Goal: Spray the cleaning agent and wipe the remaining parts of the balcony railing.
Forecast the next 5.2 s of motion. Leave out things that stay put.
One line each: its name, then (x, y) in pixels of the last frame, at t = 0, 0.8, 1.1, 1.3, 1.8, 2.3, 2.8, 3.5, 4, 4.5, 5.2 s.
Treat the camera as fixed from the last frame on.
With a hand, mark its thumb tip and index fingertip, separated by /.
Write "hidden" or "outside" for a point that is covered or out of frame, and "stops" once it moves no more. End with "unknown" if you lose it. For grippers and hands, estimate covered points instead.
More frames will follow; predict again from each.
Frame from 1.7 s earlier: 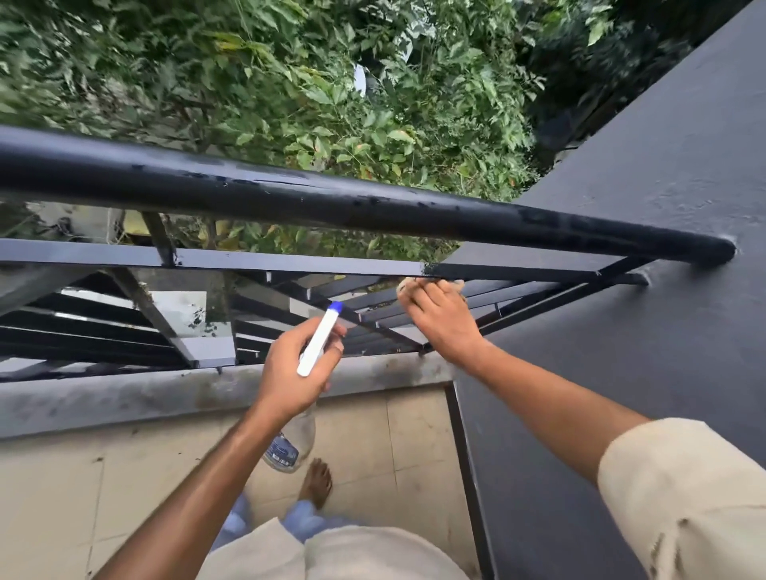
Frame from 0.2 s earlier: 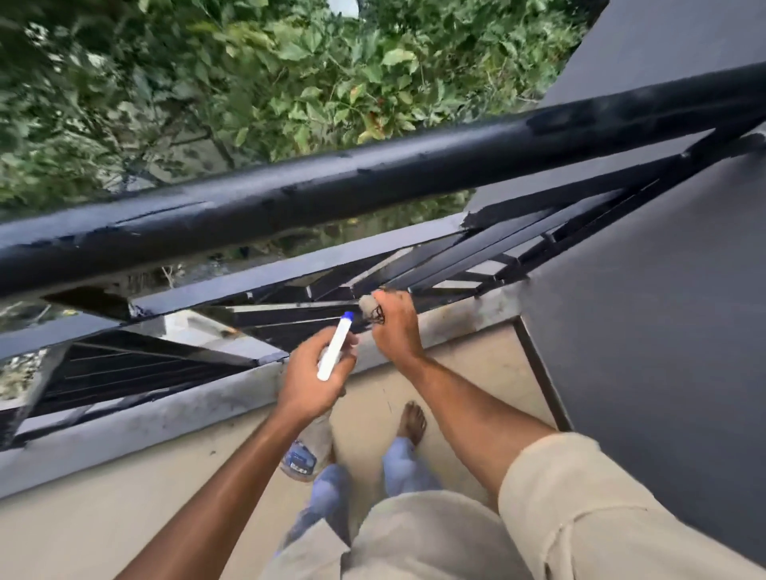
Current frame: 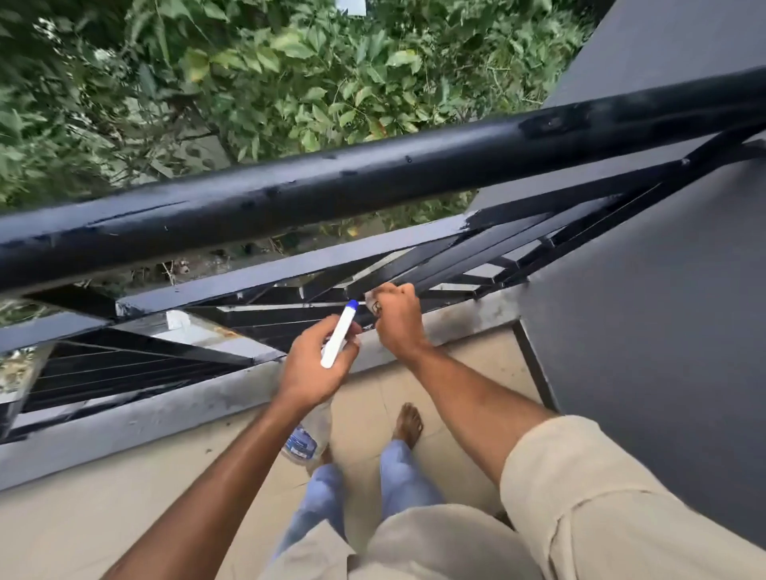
clear spray bottle with white and blue nozzle: (333, 352) (344, 352) (332, 340) (325, 338) (376, 340) (402, 337) (329, 354) (310, 363) (352, 361) (383, 353) (419, 341)
crumpled beige patterned cloth: (373, 301) (414, 277) (458, 257) (481, 248) (537, 226) (535, 227) (413, 277) (409, 305) (427, 320) (419, 270) (459, 263)
left hand: (354, 343)/(360, 336) (367, 338)/(373, 329) (355, 324)/(359, 318) (348, 324)/(352, 316) (400, 330)/(406, 324) (429, 328)/(432, 321) (355, 338)/(357, 330) (334, 351)/(340, 341) (372, 355)/(380, 346) (399, 345)/(403, 335) (437, 328)/(436, 321)
right hand: (387, 313)/(372, 296) (395, 299)/(393, 301) (456, 281)/(438, 279) (477, 275)/(462, 260) (524, 236)/(511, 226) (529, 247)/(517, 240) (406, 318)/(402, 312) (411, 337)/(406, 332) (443, 336)/(421, 313) (414, 290)/(409, 284) (442, 296)/(435, 296)

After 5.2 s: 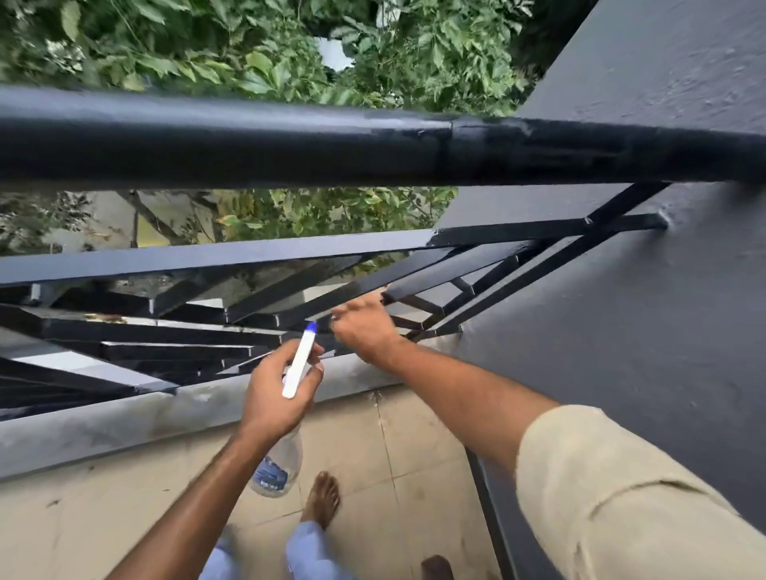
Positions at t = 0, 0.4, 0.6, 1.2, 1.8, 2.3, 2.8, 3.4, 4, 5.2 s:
clear spray bottle with white and blue nozzle: (293, 380) (341, 372) (369, 370) (382, 357) (410, 342) (426, 308) (437, 298) (444, 296) (418, 302) (440, 300)
crumpled beige patterned cloth: (369, 299) (424, 278) (456, 266) (510, 256) (548, 278) (516, 277) (513, 284) (520, 276) (460, 297) (475, 289)
left hand: (317, 367)/(319, 359) (365, 362)/(366, 352) (391, 366)/(399, 358) (405, 353)/(414, 345) (439, 339)/(444, 336) (449, 311)/(461, 304) (458, 302)/(472, 295) (465, 297)/(476, 290) (441, 297)/(443, 291) (464, 294)/(466, 290)

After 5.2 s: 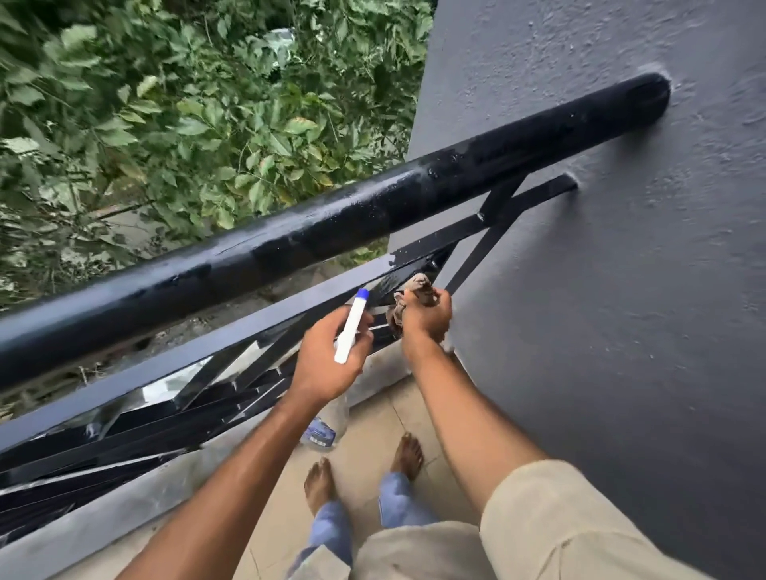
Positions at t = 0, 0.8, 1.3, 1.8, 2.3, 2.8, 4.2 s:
clear spray bottle with white and blue nozzle: (345, 346) (329, 352) (312, 369) (333, 364) (340, 358) (317, 370) (333, 360)
crumpled beige patterned cloth: (409, 299) (413, 300) (388, 309) (386, 310) (408, 301) (410, 340) (370, 325)
left hand: (367, 333)/(371, 326) (351, 339)/(355, 328) (332, 356)/(335, 347) (354, 356)/(358, 345) (361, 352)/(367, 344) (337, 363)/(337, 358) (353, 355)/(358, 347)
right hand: (408, 289)/(423, 287) (421, 290)/(432, 288) (397, 304)/(401, 288) (390, 310)/(394, 292) (407, 292)/(419, 290) (411, 337)/(428, 325) (369, 323)/(369, 316)

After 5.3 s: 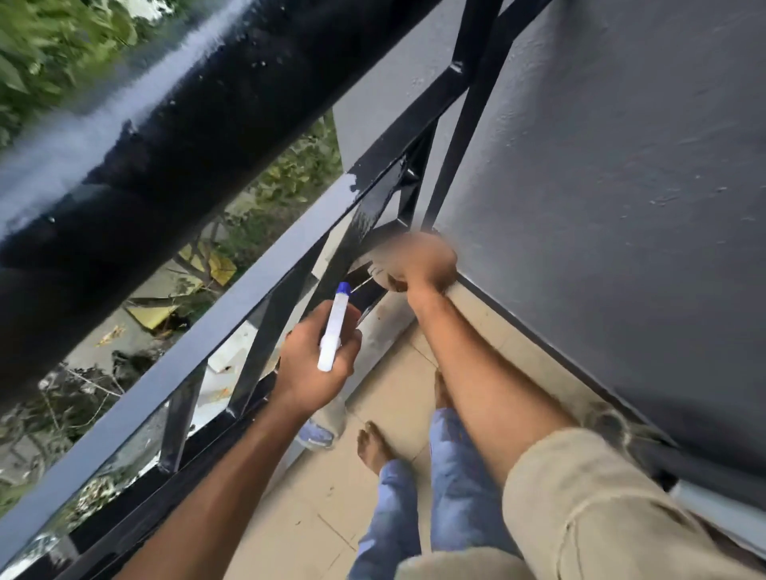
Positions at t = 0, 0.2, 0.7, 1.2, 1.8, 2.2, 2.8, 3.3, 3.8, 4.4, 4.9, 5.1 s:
clear spray bottle with white and blue nozzle: (329, 350) (331, 355) (307, 373) (260, 438) (264, 437) (275, 424) (296, 391) (324, 370) (348, 353) (344, 351) (336, 364) (333, 361)
crumpled beige patterned cloth: (387, 265) (385, 263) (350, 310) (356, 343) (319, 346) (320, 331) (326, 335) (339, 313) (386, 279) (396, 273) stops
left hand: (353, 335)/(356, 323) (355, 337)/(358, 325) (337, 358)/(337, 351) (283, 420)/(283, 410) (286, 417)/(285, 404) (298, 408)/(299, 394) (316, 372)/(317, 362) (344, 350)/(348, 342) (368, 338)/(369, 328) (363, 337)/(363, 331) (355, 347)/(356, 336) (348, 346)/(350, 337)
right hand: (397, 244)/(406, 238) (403, 249)/(407, 248) (359, 311)/(354, 293) (355, 339)/(364, 318) (331, 343)/(324, 321) (315, 340)/(317, 325) (324, 337)/(319, 320) (330, 321)/(337, 309) (378, 286)/(386, 269) (392, 276)/(399, 262) (388, 269)/(396, 261) (393, 270)/(397, 263)

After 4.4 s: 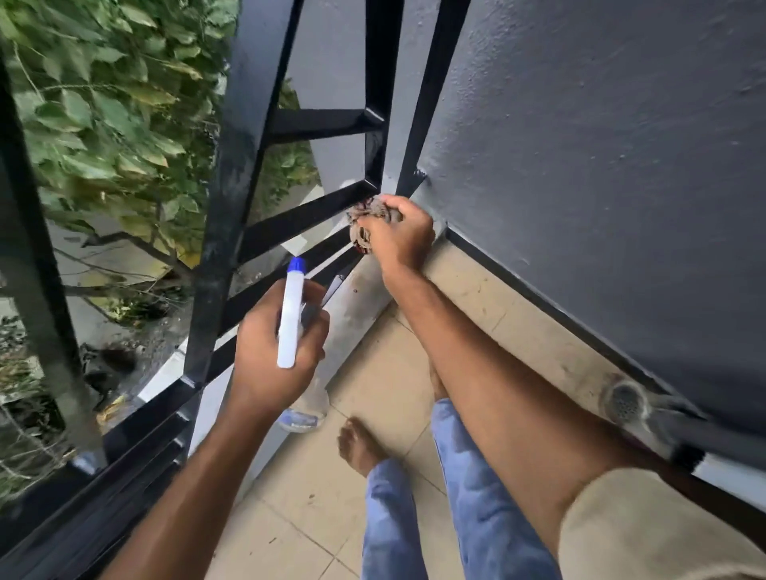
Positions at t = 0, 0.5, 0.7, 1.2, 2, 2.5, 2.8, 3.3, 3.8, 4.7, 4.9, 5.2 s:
clear spray bottle with white and blue nozzle: (288, 341) (277, 363) (271, 359) (230, 417) (179, 447) (221, 431) (273, 402) (320, 344) (334, 321) (313, 319) (315, 325) (301, 344)
crumpled beige patterned cloth: (370, 220) (356, 223) (362, 222) (347, 242) (236, 370) (268, 327) (284, 306) (308, 277) (359, 248) (368, 245) (366, 249) (325, 277)
left hand: (319, 315)/(320, 306) (307, 334)/(308, 315) (296, 332)/(298, 317) (264, 377)/(264, 356) (208, 400)/(212, 379) (244, 391)/(243, 371) (292, 372)/(295, 352) (338, 322)/(340, 308) (349, 304)/(348, 290) (329, 304)/(332, 295) (329, 307)/(332, 298) (318, 320)/(317, 314)
right hand: (365, 225)/(374, 204) (358, 215)/(369, 203) (365, 216)/(371, 206) (344, 249)/(351, 231) (219, 384)/(218, 349) (267, 337)/(262, 324) (275, 316)/(277, 305) (317, 294)/(320, 272) (358, 249)/(368, 241) (364, 248)/(377, 238) (362, 256)/(377, 244) (320, 286)/(336, 271)

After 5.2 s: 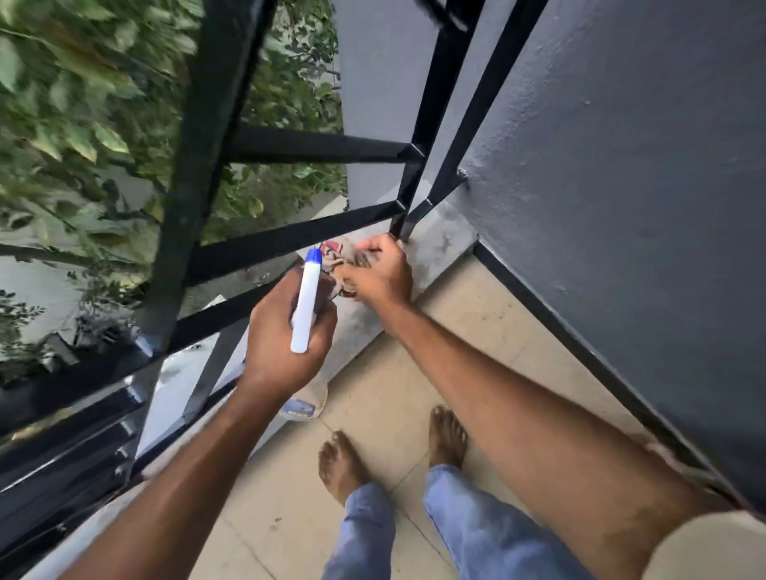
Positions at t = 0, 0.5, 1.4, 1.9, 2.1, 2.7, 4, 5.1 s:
clear spray bottle with white and blue nozzle: (302, 328) (164, 466) hidden hidden hidden hidden outside outside
crumpled beige patterned cloth: (342, 259) (242, 321) hidden hidden hidden outside (110, 408) (87, 412)
left hand: (328, 302)/(329, 293) (198, 417)/(201, 395) unknown
right hand: (335, 269)/(357, 253) (211, 348)/(225, 304) unknown

